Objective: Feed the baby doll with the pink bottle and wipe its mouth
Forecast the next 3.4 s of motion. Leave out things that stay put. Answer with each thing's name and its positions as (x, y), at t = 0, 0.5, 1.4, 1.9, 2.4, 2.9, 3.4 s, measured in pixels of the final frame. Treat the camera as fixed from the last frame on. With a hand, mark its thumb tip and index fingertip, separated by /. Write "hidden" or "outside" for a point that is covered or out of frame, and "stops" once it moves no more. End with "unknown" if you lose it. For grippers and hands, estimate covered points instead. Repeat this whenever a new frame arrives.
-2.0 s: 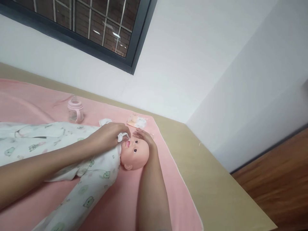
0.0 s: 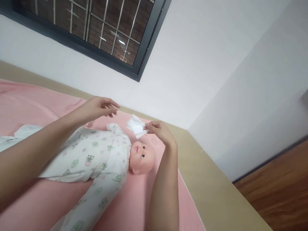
pink baby bottle: (87, 115) (87, 115) (87, 115) (96, 116) (107, 117) (123, 118) (122, 118)
white wipe: (137, 126) (145, 128) (140, 138) stops
clear bottle cap: (154, 140) hidden hidden (156, 140) (162, 128) (137, 106) (134, 109)
left hand: (119, 111)/(119, 109) (98, 94)/(97, 94) (84, 109)/(85, 99) unknown
right hand: (146, 124)/(144, 130) (150, 130)/(150, 129) (161, 131)/(159, 131) (153, 142)/(159, 136) (158, 129)/(164, 124) (131, 111)/(140, 98) (127, 114)/(137, 101)

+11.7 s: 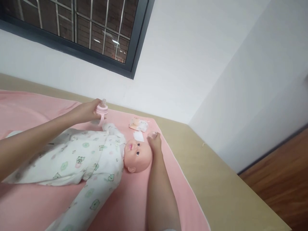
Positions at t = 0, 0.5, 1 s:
pink baby bottle: (101, 112) (91, 118) (89, 119)
left hand: (105, 116)/(102, 107) (92, 119)/(91, 113) (88, 122)/(88, 107)

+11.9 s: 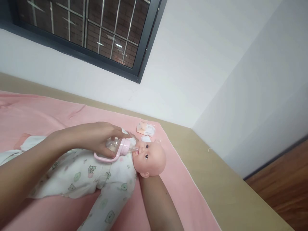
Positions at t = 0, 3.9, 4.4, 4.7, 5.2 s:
white wipe: (146, 139) hidden (146, 137) (142, 138) (138, 131)

